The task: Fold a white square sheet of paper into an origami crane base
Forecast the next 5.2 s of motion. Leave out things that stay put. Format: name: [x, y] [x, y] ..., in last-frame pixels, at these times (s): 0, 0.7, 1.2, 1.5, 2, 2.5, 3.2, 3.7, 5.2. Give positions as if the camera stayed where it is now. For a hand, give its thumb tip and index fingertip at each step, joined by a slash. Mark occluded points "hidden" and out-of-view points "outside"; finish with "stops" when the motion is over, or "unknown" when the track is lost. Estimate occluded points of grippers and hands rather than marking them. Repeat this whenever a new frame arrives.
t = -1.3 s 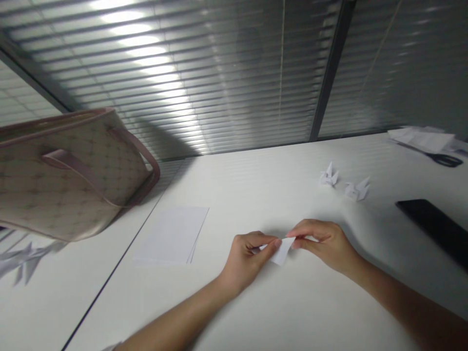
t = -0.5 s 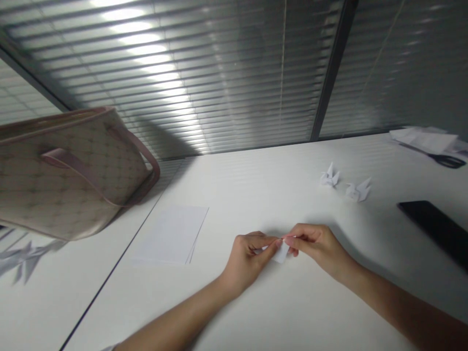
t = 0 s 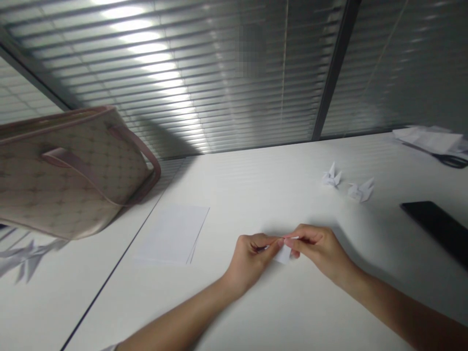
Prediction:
creased white origami paper: [282, 253] [289, 242] [290, 244] [286, 255] [289, 247] [288, 241] [291, 237] [300, 228] [288, 241]
left hand: [285, 242]/[292, 244] [280, 241]/[283, 244] [283, 242]/[282, 251] [287, 246]/[283, 261] [286, 246]/[287, 256] [285, 246]/[284, 248] [283, 241]/[278, 247] [282, 240]/[274, 239] [288, 238]/[286, 247]
right hand: [284, 240]/[285, 246] [294, 229]/[293, 235] [293, 230]/[292, 236] [287, 239]/[285, 244] [283, 240]/[285, 245] [289, 235]/[295, 242] [291, 231]/[295, 238] [304, 220]/[304, 226] [288, 234]/[291, 242]

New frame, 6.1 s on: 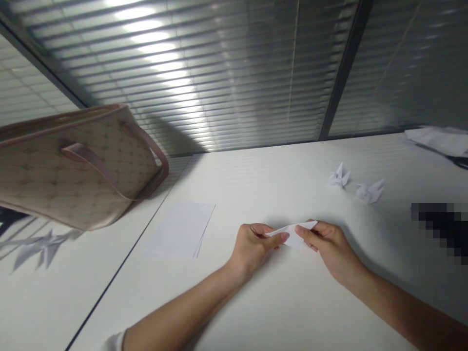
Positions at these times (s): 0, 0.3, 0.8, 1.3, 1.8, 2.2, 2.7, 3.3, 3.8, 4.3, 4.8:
creased white origami paper: [292, 236] [290, 245] [288, 240] [287, 235] [286, 231] [284, 228] [300, 262] [287, 226] [284, 225] [277, 213] [273, 219]
left hand: [291, 234]/[282, 247] [289, 240]/[280, 245] [287, 236]/[272, 247] [291, 239]/[276, 249] [293, 238]/[284, 249] [291, 237]/[286, 248] [298, 267]/[291, 270] [284, 228]/[275, 243] [281, 224]/[278, 241] [274, 220]/[276, 235] [290, 237]/[285, 248]
right hand: [295, 228]/[303, 243] [293, 243]/[300, 254] [291, 239]/[296, 252] [290, 237]/[296, 252] [292, 233]/[296, 248] [293, 230]/[290, 243] [296, 230]/[296, 236] [289, 243]/[294, 256] [287, 243]/[291, 256] [290, 240]/[289, 251] [290, 241]/[292, 258]

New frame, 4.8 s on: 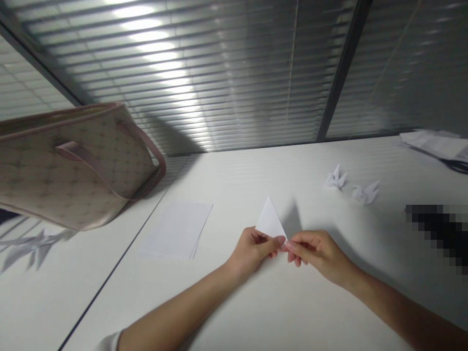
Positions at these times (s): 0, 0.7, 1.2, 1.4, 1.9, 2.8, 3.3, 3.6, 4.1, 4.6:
creased white origami paper: [270, 220] [267, 222] [277, 254] [276, 256] [284, 236] [283, 241] [284, 239] [283, 239] [294, 237] [302, 234]
left hand: [286, 238]/[282, 249] [286, 236]/[277, 255] [275, 279]/[273, 280] [279, 271]/[286, 271] [278, 264]/[299, 250] [278, 231]/[287, 241] [276, 232]/[283, 248] [276, 230]/[285, 250] [281, 253]/[292, 237] [296, 262]/[301, 254]
right hand: [286, 242]/[289, 259] [290, 248]/[287, 257] [294, 251]/[282, 244] [293, 254]/[284, 247] [297, 233]/[294, 237] [291, 252]/[286, 239] [292, 252]/[287, 240] [294, 245]/[289, 242] [298, 225]/[298, 235] [306, 215]/[300, 223]

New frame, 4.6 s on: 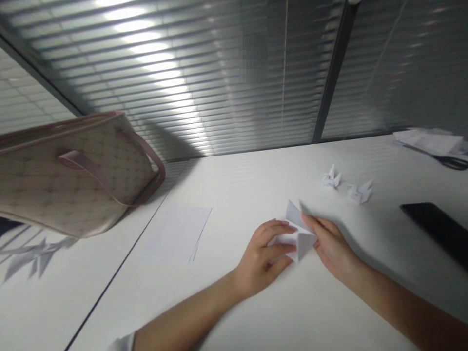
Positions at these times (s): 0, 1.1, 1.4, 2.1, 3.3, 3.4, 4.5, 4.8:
creased white origami paper: [298, 234] [286, 256] [284, 251] [284, 248] [282, 263] [283, 263] [288, 229] [287, 229]
left hand: [293, 261]/[297, 254] [284, 250]/[270, 244] [279, 241]/[269, 234] [277, 238]/[265, 228] [286, 246]/[283, 245] [286, 247]/[283, 245] [275, 235]/[277, 240] [267, 233]/[256, 261]
right hand: [302, 215]/[296, 224] [289, 232]/[286, 231] [292, 228]/[289, 227] [292, 233]/[285, 225] [289, 243]/[278, 233] [290, 242]/[278, 234] [306, 213]/[307, 216] [307, 205]/[308, 203]

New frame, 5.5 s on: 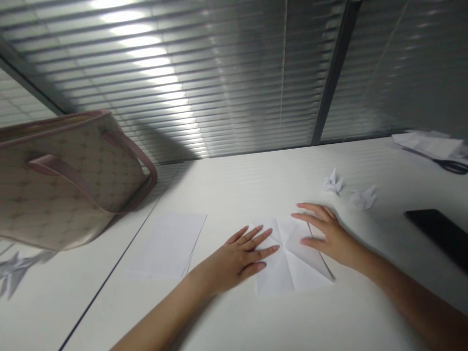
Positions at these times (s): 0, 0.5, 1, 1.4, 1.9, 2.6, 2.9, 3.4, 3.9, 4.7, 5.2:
creased white origami paper: [287, 253] [279, 248] [278, 245] [276, 246] [280, 247] [275, 248] [274, 245] [277, 247] [276, 243] stops
left hand: [264, 267]/[280, 249] [260, 286]/[261, 230] [253, 276]/[256, 231] [251, 275]/[255, 231] [272, 280]/[282, 247] [269, 290]/[262, 231] [292, 344]/[284, 258] [272, 332]/[278, 266] [264, 315]/[272, 259] [267, 308]/[274, 255] [267, 307]/[273, 259]
right hand: [302, 237]/[294, 219] [310, 267]/[293, 232] [315, 270]/[295, 227] [315, 274]/[294, 227] [308, 275]/[291, 232] [300, 291]/[279, 255] [300, 288]/[279, 259] [310, 289]/[290, 281] [286, 246]/[287, 253] [288, 242]/[288, 246] [287, 242]/[289, 246]

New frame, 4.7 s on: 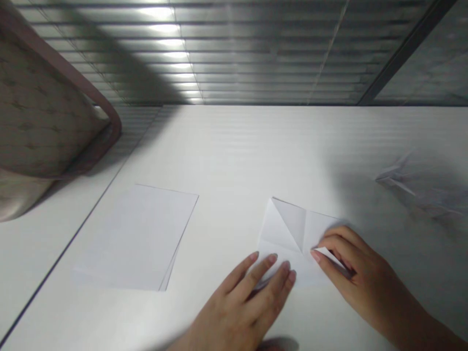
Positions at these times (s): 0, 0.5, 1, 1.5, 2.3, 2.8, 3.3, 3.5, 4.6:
left hand: outside/[306, 281] [288, 350]/[301, 282] [290, 329]/[303, 287] [297, 349]/[298, 299] outside/[309, 305] outside/[308, 306] outside/[309, 311] outside/[309, 312] outside/[300, 290]
right hand: [319, 253]/[319, 257] [318, 252]/[320, 258] [322, 264]/[314, 249] [323, 295]/[297, 280] [327, 298]/[298, 280] [328, 298]/[300, 280] [328, 301]/[300, 282] [328, 302]/[300, 282] [328, 300]/[297, 278]

